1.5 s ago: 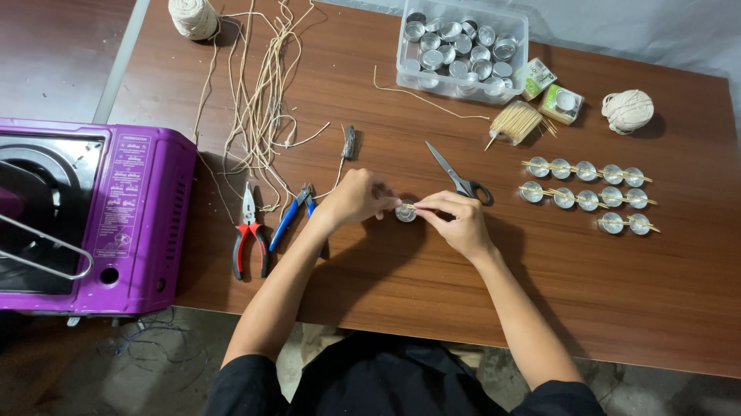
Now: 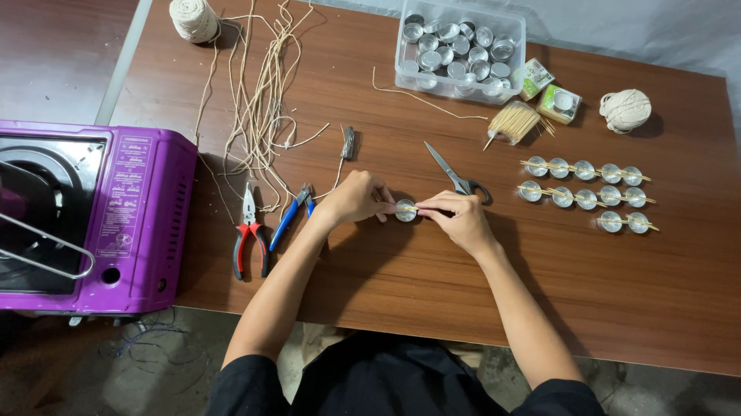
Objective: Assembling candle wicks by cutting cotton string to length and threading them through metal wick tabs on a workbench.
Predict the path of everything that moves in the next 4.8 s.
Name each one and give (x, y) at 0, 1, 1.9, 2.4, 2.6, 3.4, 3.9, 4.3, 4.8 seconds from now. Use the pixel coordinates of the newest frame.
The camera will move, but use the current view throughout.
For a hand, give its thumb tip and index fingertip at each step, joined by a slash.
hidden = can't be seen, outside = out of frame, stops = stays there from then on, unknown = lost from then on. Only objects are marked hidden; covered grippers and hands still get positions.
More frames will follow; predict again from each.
metal tealight cup with toothpicks across it: (405, 210) (406, 211) (523, 217) (585, 224) (589, 220) stops
left hand: (391, 212)/(391, 207) (382, 221)/(379, 215) (392, 216)/(385, 212) (393, 215)/(387, 211) (394, 214)/(386, 211) (393, 215)/(386, 211) (394, 215)/(386, 212) (399, 215)/(384, 215) (396, 228)/(379, 218)
right hand: (420, 210)/(415, 206) (405, 231)/(408, 197) (518, 230)/(529, 207) (582, 239)/(595, 218) (586, 237)/(597, 214) (584, 238)/(598, 214) (588, 237)/(597, 213) (586, 240)/(599, 213) (542, 230)/(550, 198)

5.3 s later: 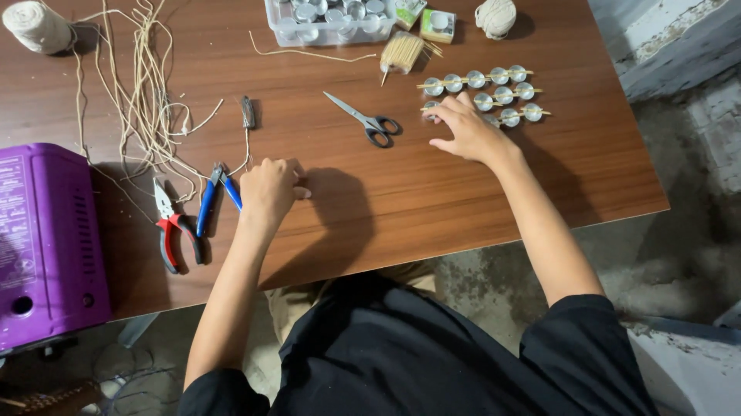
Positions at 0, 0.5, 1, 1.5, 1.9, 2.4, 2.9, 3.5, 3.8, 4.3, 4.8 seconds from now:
black-handled scissors: (366, 121) (366, 121) (347, 115) (349, 115) (342, 104) stops
short thin wick piece: hidden hidden hidden hidden (313, 131) (323, 125) (328, 122) (332, 121) (315, 117) (304, 115) (267, 105)
left hand: (303, 196)/(300, 177) (274, 188)/(239, 167) (269, 177)/(254, 165) (277, 170)/(268, 166) (311, 133)/(307, 126) (320, 123)/(317, 120) (330, 129)/(325, 119) (323, 125)/(323, 117) (317, 123)/(308, 112) (310, 119)/(299, 107) (274, 109)/(259, 97)
right hand: (432, 146)/(426, 118) (405, 145)/(401, 121) (349, 148)/(350, 125) (351, 145)/(356, 124) (317, 135)/(317, 120) (325, 124)/(324, 120) (331, 122)/(329, 116) (349, 116)/(346, 112) (353, 116)/(345, 107) (355, 119)/(344, 111) (343, 117)/(344, 101)

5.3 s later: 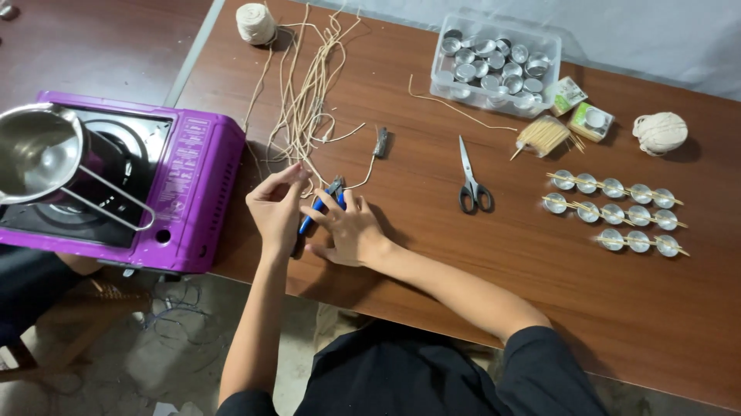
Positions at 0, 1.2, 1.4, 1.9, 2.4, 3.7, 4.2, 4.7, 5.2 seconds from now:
blue-handled cutters: (324, 202) (452, 227) (446, 219) (444, 220) (445, 219) (442, 223) (439, 225) (436, 226) (434, 229)
short thin wick piece: hidden (406, 180) (413, 185) (412, 183) (414, 184) (414, 187) (431, 191) stops
left hand: (310, 172)/(298, 161) (404, 180)/(397, 177) (411, 186)/(404, 184) (411, 183)/(403, 183) (414, 184)/(405, 184) (412, 187)/(406, 184) (435, 193)/(435, 187) stops
right hand: (309, 251)/(306, 208) (466, 239)/(440, 216) (456, 227)/(435, 206) (450, 226)/(434, 206) (448, 225)/(435, 204) (448, 225)/(431, 205) (440, 234)/(429, 217) (436, 233)/(427, 221) (430, 236)/(423, 217)

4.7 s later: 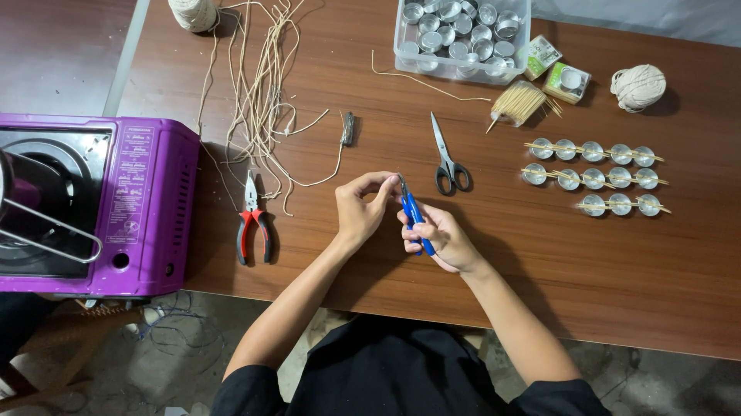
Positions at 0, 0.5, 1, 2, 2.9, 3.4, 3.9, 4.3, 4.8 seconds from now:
blue-handled cutters: (413, 211) (412, 214) (410, 213) (408, 216) (407, 216) (406, 213) (406, 213) (417, 204) (456, 183)
short thin wick piece: (396, 178) (398, 179) (396, 179) (393, 183) (395, 182) (393, 181) (390, 185) (372, 167) hidden
left hand: (398, 178)/(402, 177) (401, 179)/(403, 179) (399, 179)/(401, 177) (389, 181)/(394, 183) (391, 180)/(395, 180) (390, 179)/(392, 179) (393, 181)/(393, 182) (370, 168)/(370, 167) (369, 183)/(362, 180)
right hand: (409, 225)/(399, 213) (404, 228)/(395, 207) (405, 226)/(393, 204) (411, 228)/(390, 209) (405, 226)/(391, 209) (405, 225)/(390, 208) (401, 229)/(408, 191) (423, 217)/(398, 195) (462, 198)/(440, 163)

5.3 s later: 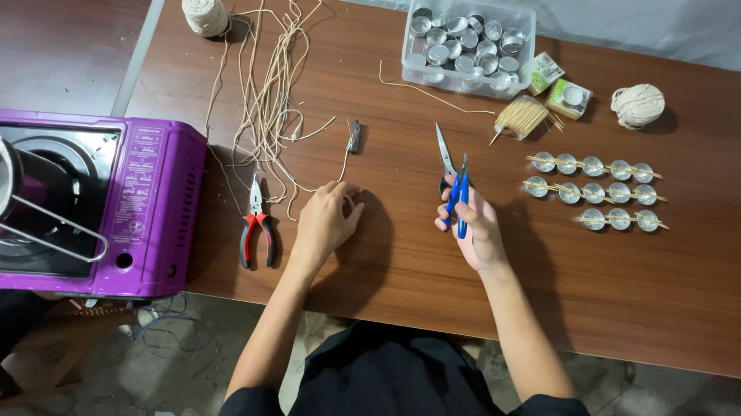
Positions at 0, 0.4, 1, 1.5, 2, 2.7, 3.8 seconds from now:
blue-handled cutters: (460, 193) (451, 202) (452, 203) (443, 219) (417, 217) (420, 213) (422, 211)
short thin wick piece: hidden hidden (420, 181) (393, 165) stops
left hand: (358, 210)/(355, 193) (360, 202)/(351, 199) (418, 181)/(415, 178) (390, 163)/(390, 162) (398, 165)/(392, 163) (394, 163)/(390, 161) (392, 161)/(391, 163)
right hand: (457, 203)/(448, 177) (445, 211)/(436, 184) (434, 202)/(445, 186) (430, 214)/(425, 205) (409, 225)/(417, 216) (412, 222)/(423, 223) (412, 215)/(418, 219)

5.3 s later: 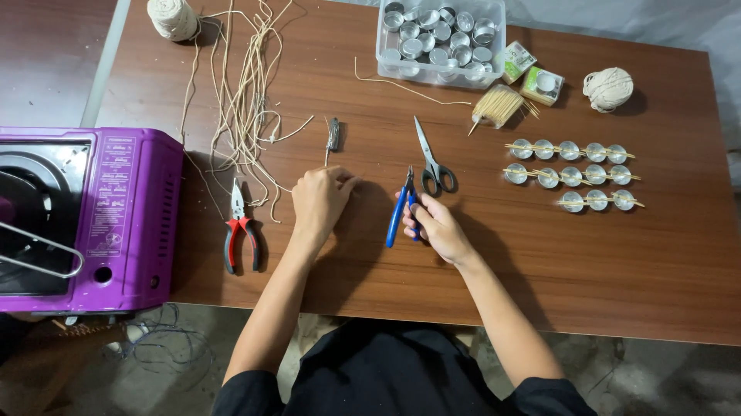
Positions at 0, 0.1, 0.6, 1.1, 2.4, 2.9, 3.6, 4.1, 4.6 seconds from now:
blue-handled cutters: (405, 203) (400, 203) (324, 206) (310, 205) (290, 187) stops
empty metal tealight cup: hidden hidden hidden hidden hidden hidden (409, 65) (412, 43) (417, 57)
left hand: (355, 181)/(350, 179) (360, 183)/(355, 179) (314, 219)/(316, 216) (299, 213)/(292, 209) (363, 213)/(360, 192) (364, 208)/(356, 206) (365, 201)/(357, 199) (351, 192)/(342, 202) (353, 191)/(342, 204)
right hand: (410, 207)/(399, 203) (408, 207)/(398, 204) (401, 213)/(398, 198) (408, 187)/(413, 186) (382, 202)/(383, 201) (391, 183)/(393, 174) (399, 195)/(401, 191) (425, 46)/(402, 21) (411, 72)/(412, 54)

